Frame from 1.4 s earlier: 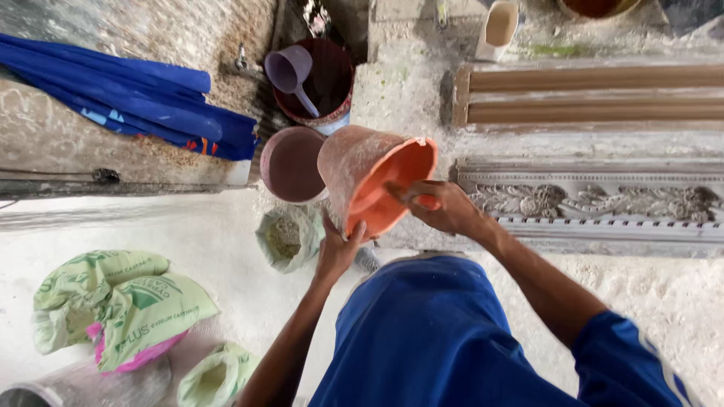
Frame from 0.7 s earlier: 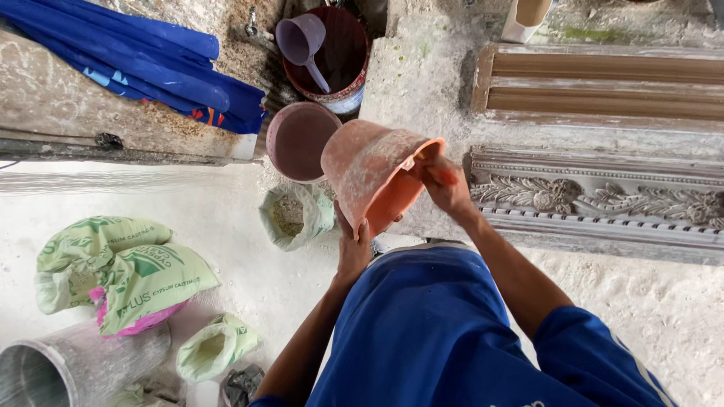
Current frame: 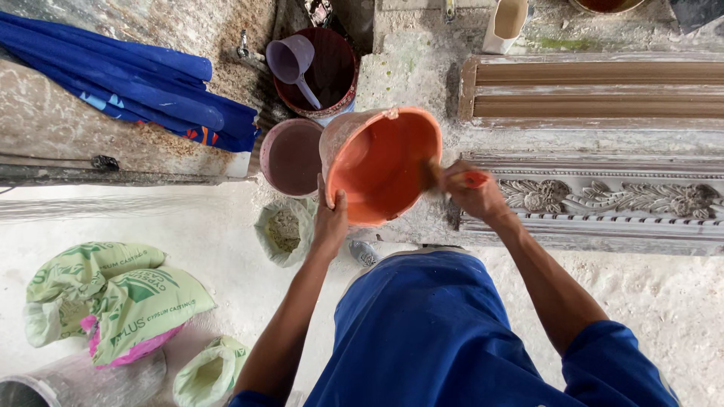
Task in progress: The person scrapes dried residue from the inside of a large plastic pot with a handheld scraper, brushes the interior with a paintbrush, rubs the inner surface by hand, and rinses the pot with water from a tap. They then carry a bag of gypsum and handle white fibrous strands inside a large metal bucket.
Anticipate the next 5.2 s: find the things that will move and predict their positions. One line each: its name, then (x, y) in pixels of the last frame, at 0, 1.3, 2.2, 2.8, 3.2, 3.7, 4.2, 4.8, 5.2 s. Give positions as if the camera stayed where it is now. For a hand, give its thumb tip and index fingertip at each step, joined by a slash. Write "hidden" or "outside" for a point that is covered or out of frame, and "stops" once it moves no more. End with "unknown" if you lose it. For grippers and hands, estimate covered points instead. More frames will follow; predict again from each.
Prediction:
orange plastic pot: (380, 165) (400, 173) (408, 174) (399, 178) (376, 175) (373, 184) (362, 83) (384, 77) (384, 74)
wide paintbrush with red-tipped handle: (448, 177) (390, 179) (411, 180) (427, 226) (410, 224) (396, 210) (528, 200) (659, 102) outside
left hand: (341, 188)/(320, 174) (350, 185)/(340, 192) (377, 210)/(365, 185) (365, 210)/(337, 190) (350, 217)/(316, 198) (344, 223)/(320, 208) (333, 130)/(342, 133) (341, 143)/(344, 155) (365, 230)/(358, 230)
right hand: (443, 185)/(443, 184) (393, 161)/(382, 155) (411, 188)/(415, 180) (429, 219)/(429, 216) (408, 223)/(396, 216) (387, 209)/(385, 210) (520, 205)/(523, 193) (629, 127)/(629, 128) outside

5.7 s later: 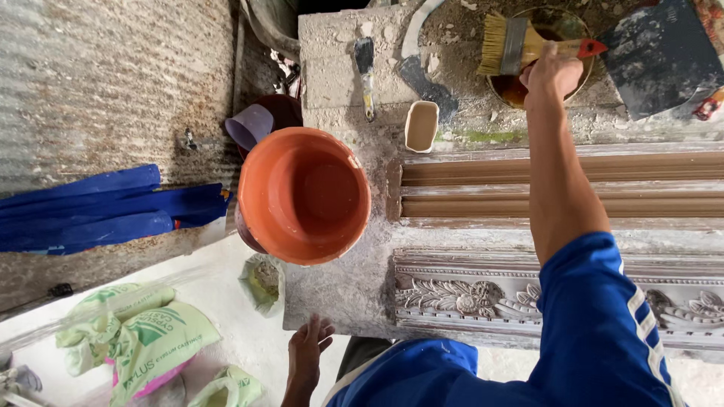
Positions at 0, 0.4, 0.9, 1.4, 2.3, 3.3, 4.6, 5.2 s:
small white plastic container: (422, 127) (422, 127) (422, 127) (422, 127) (405, 241) (226, 370) (237, 302) (245, 302)
left hand: (317, 317)/(326, 323) (325, 317)/(330, 324) (348, 308)/(352, 310) (372, 307)/(373, 299) (389, 331)/(345, 310) (229, 341)/(241, 334) (239, 281)/(258, 275) (236, 282)/(254, 280)
right hand: (550, 39)/(548, 52) (514, 107)/(507, 118) (489, 206)/(483, 216) (474, 207)/(474, 220) (410, 234)/(404, 210) (238, 335)/(239, 337) (249, 271)/(264, 269) (264, 273)/(277, 269)

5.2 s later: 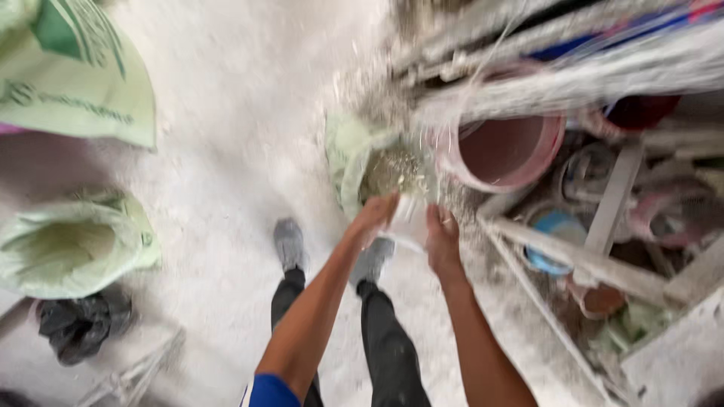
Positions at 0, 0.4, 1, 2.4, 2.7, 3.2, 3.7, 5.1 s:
small white plastic container: (408, 222) (364, 207) (404, 229) outside (654, 361) (602, 339) (554, 331) (513, 328)
left hand: (397, 174)/(408, 191) (358, 180)/(370, 192) (415, 210)/(389, 209) (539, 341)/(510, 306) (526, 335)/(499, 300) (496, 332)/(477, 303) (576, 378)/(531, 323) (502, 325)/(493, 293)
right hand: (435, 198)/(426, 198) (509, 204)/(508, 181) (429, 229)/(400, 230) outside (615, 363)/(622, 366) (613, 355)/(582, 358) (561, 354)/(548, 346) (538, 359)/(525, 310)

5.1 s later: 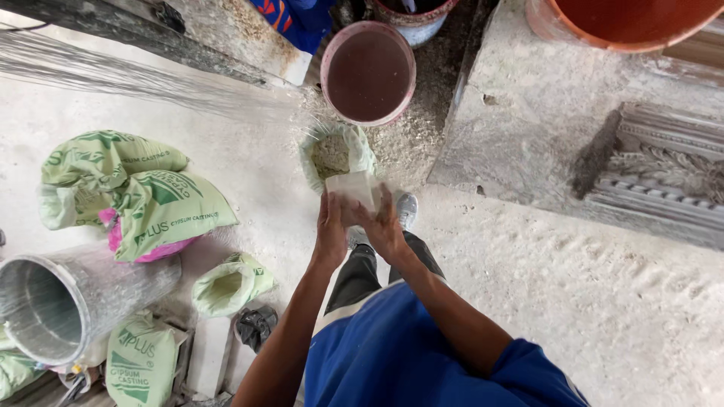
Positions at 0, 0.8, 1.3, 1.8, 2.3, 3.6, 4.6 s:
orange plastic pot: (620, 20) (620, 20) (620, 20) (620, 20) (620, 20) (620, 20) (462, 42)
small white plastic container: (352, 194) (452, 158) (447, 188) (394, 201) (472, 203) outside outside
left hand: (332, 196)/(339, 182) (372, 208)/(369, 197) (363, 205)/(362, 194) (392, 183)/(369, 165) (385, 166)/(384, 175) (480, 159)/(492, 170) (377, 122)/(361, 104)
right hand: (359, 203)/(380, 179) (444, 166)/(478, 136) (470, 193)/(441, 186) (420, 198)/(414, 203) (489, 218)/(484, 221) (490, 210)/(482, 167) (507, 111)/(497, 101)

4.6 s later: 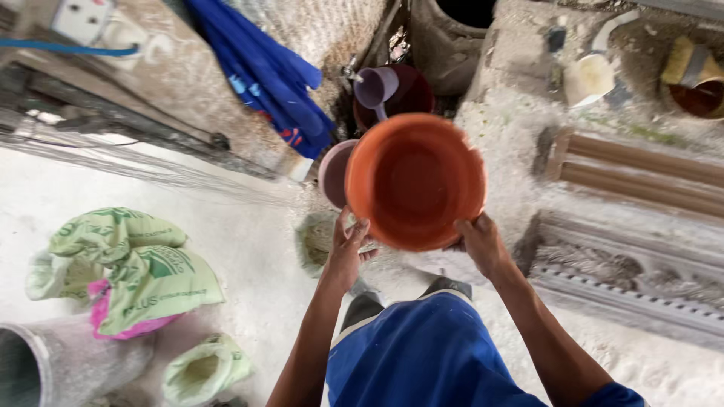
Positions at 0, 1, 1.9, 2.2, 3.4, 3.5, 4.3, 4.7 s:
orange plastic pot: (415, 181) (336, 191) (347, 177) (346, 170) (334, 179) (333, 181) (336, 194) (335, 193)
purple plastic water dipper: (374, 86) (373, 96) (384, 118) (376, 114) (364, 149) (360, 157) (415, 106) (394, 120)
left hand: (362, 223)/(351, 209) (320, 237)/(318, 235) (336, 214)/(328, 211) (335, 207)/(326, 203) (337, 210)/(326, 199) (336, 216)/(325, 205) (336, 232)/(327, 224) (335, 233)/(329, 225)
right hand: (457, 220)/(451, 212) (375, 127)/(387, 126) (391, 150)/(399, 141) (385, 128)/(388, 143) (377, 181)/(389, 178) (374, 188)/(384, 182) (409, 146)/(422, 129) (399, 142)/(407, 142)

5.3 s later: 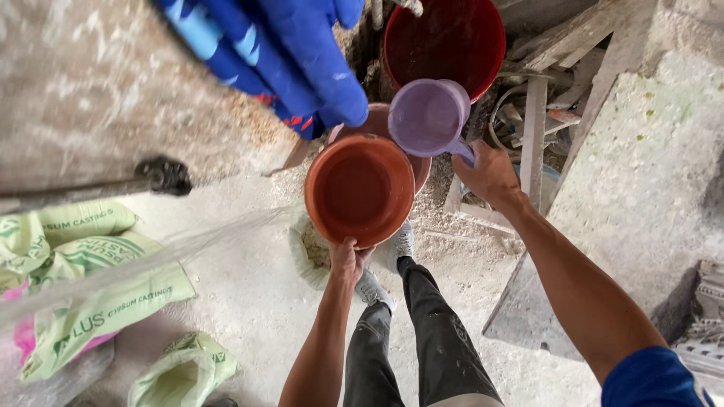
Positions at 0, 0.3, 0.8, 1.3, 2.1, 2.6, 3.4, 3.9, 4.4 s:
orange plastic pot: (360, 191) (361, 187) (359, 187) (357, 191) (352, 201) (347, 214) (248, 334) (199, 323) (191, 316)
purple plastic water dipper: (429, 116) (424, 138) (419, 153) (421, 155) (457, 66) (457, 66) hidden hidden hidden
left hand: (358, 232)/(343, 213) (358, 233)/(342, 213) (358, 236)/(341, 214) (357, 238)/(342, 217) (349, 241)/(339, 226) (330, 244)/(324, 249) (218, 374)/(220, 370) (185, 347)/(188, 349) (211, 339)/(204, 347)
right hand: (457, 156)/(465, 161) (447, 189)/(463, 182) (434, 208)/(447, 201) (433, 207)/(445, 203) (401, 105)/(416, 104) (357, 170)/(368, 167) (269, 293)/(282, 280) (209, 295)/(222, 285) (186, 306)/(183, 294)

